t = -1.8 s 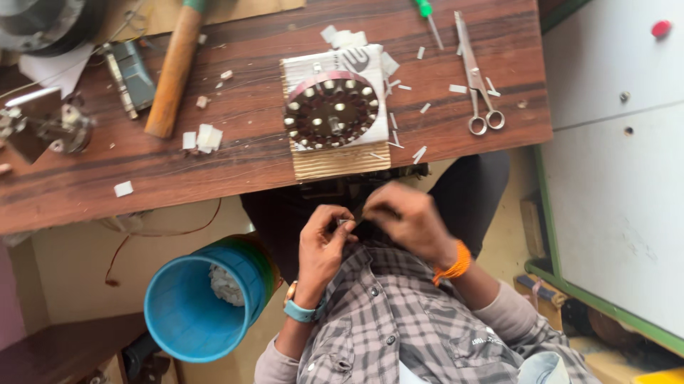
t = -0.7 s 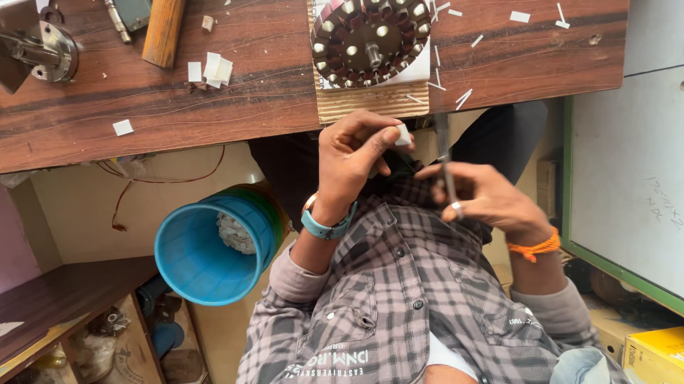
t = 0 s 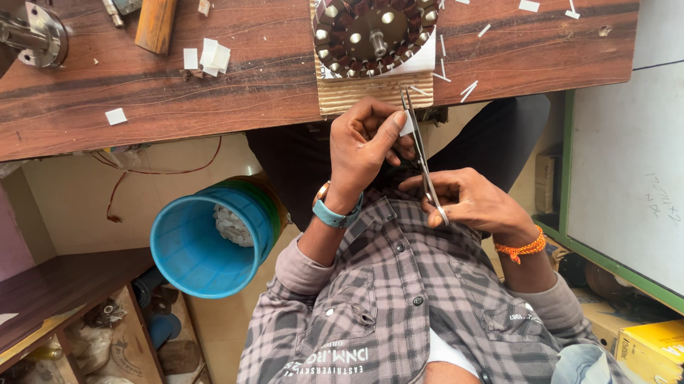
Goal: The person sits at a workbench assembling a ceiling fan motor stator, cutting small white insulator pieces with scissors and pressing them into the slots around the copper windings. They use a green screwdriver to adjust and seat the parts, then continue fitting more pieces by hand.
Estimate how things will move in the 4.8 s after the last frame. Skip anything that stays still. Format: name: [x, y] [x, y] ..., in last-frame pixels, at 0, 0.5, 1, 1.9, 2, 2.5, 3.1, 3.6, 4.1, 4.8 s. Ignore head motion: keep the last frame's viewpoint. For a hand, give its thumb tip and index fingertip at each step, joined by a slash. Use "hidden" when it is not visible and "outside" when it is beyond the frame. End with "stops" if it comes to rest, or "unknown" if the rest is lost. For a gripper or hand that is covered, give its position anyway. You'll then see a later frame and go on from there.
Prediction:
steel scissors: [422, 160] [471, 145] [467, 106] [504, 119] [502, 118] [411, 170] [412, 165] [438, 152] [425, 157] [418, 162]
small white insulator piece: [406, 124] [405, 116] [413, 158] [423, 154] [421, 153] [395, 133] [391, 131] [385, 111] [386, 113] [400, 122]
left hand: [401, 116]/[402, 116] [398, 113]/[405, 102] [410, 167]/[418, 118] [421, 160]/[426, 144] [418, 161]/[423, 145] [389, 126]/[390, 119] [387, 122]/[388, 120] [379, 109]/[378, 102] [378, 120]/[379, 103] [392, 121]/[396, 117]
right hand: [424, 227]/[405, 190] [440, 194]/[431, 172] [421, 163]/[414, 136] [432, 157]/[444, 135] [430, 161]/[440, 135] [416, 235]/[392, 198] [417, 225]/[405, 197] [429, 211]/[425, 189] [419, 222]/[405, 180] [415, 228]/[405, 195]

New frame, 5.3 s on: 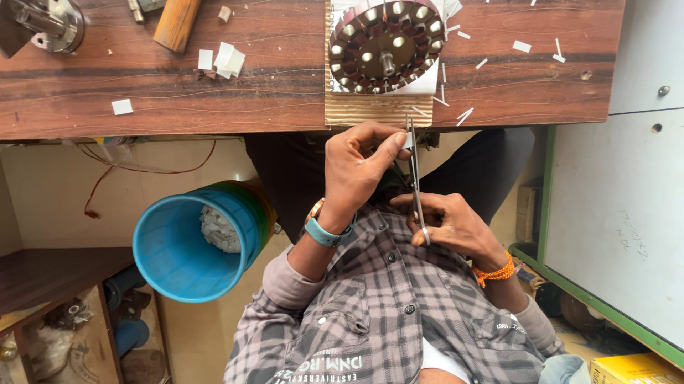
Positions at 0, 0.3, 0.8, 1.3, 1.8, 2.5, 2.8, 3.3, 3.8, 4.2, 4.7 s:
steel scissors: [415, 179] [419, 175] [556, 73] [546, 39] stops
small white insulator piece: [407, 140] [410, 140] [376, 140] [381, 142] [389, 151] [403, 164] [396, 161] [406, 152] [386, 163] [380, 156] [381, 160]
left hand: [403, 136]/[407, 135] [406, 135]/[408, 132] [370, 140]/[373, 138] [375, 143]/[373, 139] [388, 150]/[388, 146] [401, 164]/[398, 157] [397, 161]/[394, 155] [399, 156]/[400, 145] [382, 165]/[382, 160] [375, 160]/[374, 155] [379, 145]/[374, 142]
right hand: [408, 243]/[396, 204] [411, 236]/[406, 210] [544, 130]/[575, 94] [404, 149]/[402, 123] [405, 154]/[405, 142] [404, 165]/[404, 154] [397, 162]/[395, 156] [409, 148]/[412, 136] [390, 165]/[395, 160] [388, 160]/[387, 146] [380, 142]/[376, 134]

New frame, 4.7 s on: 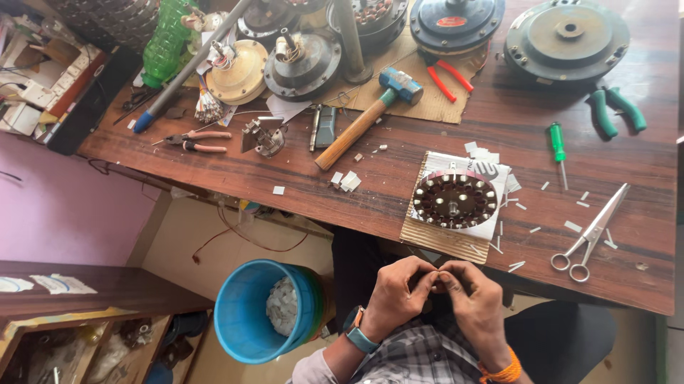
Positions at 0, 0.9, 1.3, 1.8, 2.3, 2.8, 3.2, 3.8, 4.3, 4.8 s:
fan motor stator with shaft: [454, 198] [454, 198] [454, 198] [460, 206] [468, 210] [470, 213] [475, 213] [461, 215] [464, 215] [477, 202]
small white insulator piece: [437, 288] [437, 294] [458, 294] [484, 208] [476, 217] [478, 218] [479, 218] [470, 223] [467, 221] [471, 207]
left hand: [437, 274]/[434, 270] [437, 296]/[437, 286] [444, 297]/[446, 277] [462, 210]/[455, 181] [465, 224]/[470, 191] [469, 222]/[474, 203] [472, 222]/[478, 205] [468, 228]/[471, 184] [461, 229]/[470, 200] [472, 217]/[465, 201]
right hand: [441, 275]/[440, 268] [442, 293]/[441, 297] [463, 293]/[464, 291] [491, 205]/[495, 203] [489, 224]/[479, 214] [487, 226]/[481, 212] [488, 220]/[489, 216] [479, 224]/[481, 216] [481, 226]/[481, 217] [490, 214]/[475, 205]

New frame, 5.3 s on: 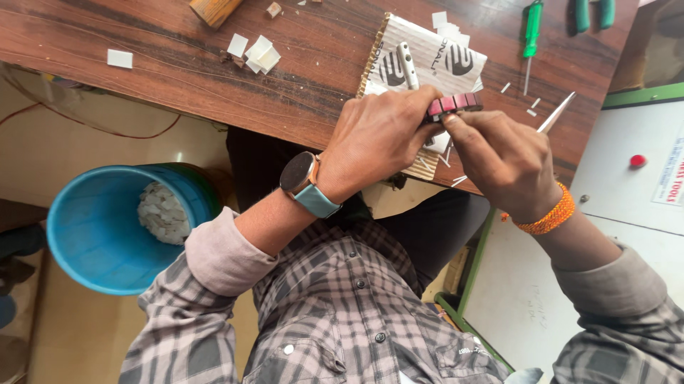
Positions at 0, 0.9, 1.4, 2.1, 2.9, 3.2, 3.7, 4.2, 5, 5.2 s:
fan motor stator with shaft: [447, 107] [438, 104] [405, 147] [409, 159] [404, 167] [401, 168] [403, 169] [410, 166] [404, 166] [411, 165]
green screwdriver: [530, 45] [530, 45] [530, 45] [530, 45] [530, 45] [530, 45] [530, 45] [530, 45] [536, 203] [525, 206]
left hand: [442, 121]/[429, 104] [428, 125]/[432, 100] [405, 167]/[411, 118] [411, 174]/[402, 145] [406, 183]/[398, 155] [408, 187]/[404, 153] [410, 189]/[400, 164] [403, 186]/[407, 152] [407, 195]/[409, 163] [413, 196]/[420, 160]
right hand: [460, 130]/[450, 115] [449, 128]/[446, 117] [409, 161]/[429, 126] [410, 176]/[427, 147] [414, 180]/[429, 151] [408, 182]/[420, 163] [409, 188]/[421, 167] [506, 149]/[489, 117] [503, 209]/[528, 189] [496, 208]/[522, 195]

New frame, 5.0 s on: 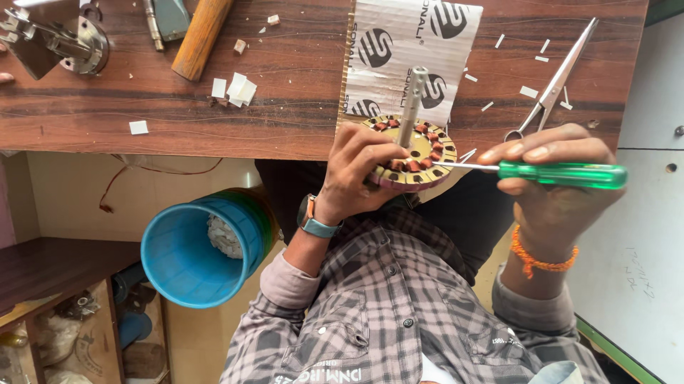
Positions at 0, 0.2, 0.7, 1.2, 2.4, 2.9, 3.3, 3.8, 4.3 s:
fan motor stator with shaft: [404, 153] [412, 149] [414, 145] [407, 142] [408, 119] [396, 120] [393, 107] [339, 70] [408, 81]
green screwdriver: [531, 172] [519, 178] [494, 175] [460, 132] [504, 121] [486, 118] [473, 125] [504, 122] [572, 142]
printed corrugated cardboard piece: [406, 69] [406, 69] [406, 69] [406, 69] [406, 69] [437, 124] [451, 129] [423, 119] [393, 108]
left hand: [414, 182]/[403, 151] [421, 180]/[415, 144] [428, 173]/[425, 134] [428, 157]/[430, 121] [413, 138]/[425, 84] [401, 134]/[411, 52] [409, 131]/[367, 88] [326, 101]/[252, 60] [399, 102]/[387, 45]
right hand: [507, 181]/[535, 151] [497, 182]/[529, 160] [467, 172]/[483, 157] [451, 133]/[458, 112] [488, 124]/[511, 100] [489, 121]/[477, 112] [481, 125]/[466, 109] [507, 120]/[496, 103] [559, 137]/[557, 117]

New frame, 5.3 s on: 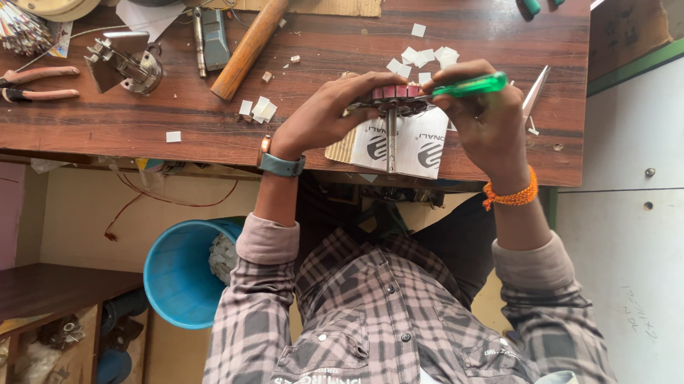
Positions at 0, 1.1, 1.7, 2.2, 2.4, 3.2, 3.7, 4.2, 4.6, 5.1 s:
fan motor stator with shaft: [391, 99] [388, 95] [389, 87] [391, 87] [388, 110] [351, 125] [352, 124] [354, 126] [356, 121] [368, 108]
green screwdriver: [454, 90] [466, 84] [426, 126] [508, 74] [481, 15] stops
bunch of white insulator squares: [426, 61] [426, 61] [426, 61] [426, 61] [426, 61] [426, 61] [426, 61] [418, 61] [414, 46] [430, 35]
left hand: [383, 118]/[403, 72] [390, 107]/[396, 77] [393, 94]/[392, 67] [387, 103]/[392, 73] [384, 118]/[390, 96] [335, 138]/[333, 124] [335, 139]/[330, 125] [333, 141]/[334, 127] [339, 143]/[335, 123] [355, 126]/[355, 109]
right hand: [435, 95]/[441, 76] [449, 88]/[454, 74] [405, 118]/[416, 108] [501, 70]/[507, 62] [506, 71]/[507, 64] [480, 140]/[478, 128] [455, 126]/[454, 110] [423, 92]/[419, 76] [418, 79]/[414, 65] [493, 71]/[494, 65]

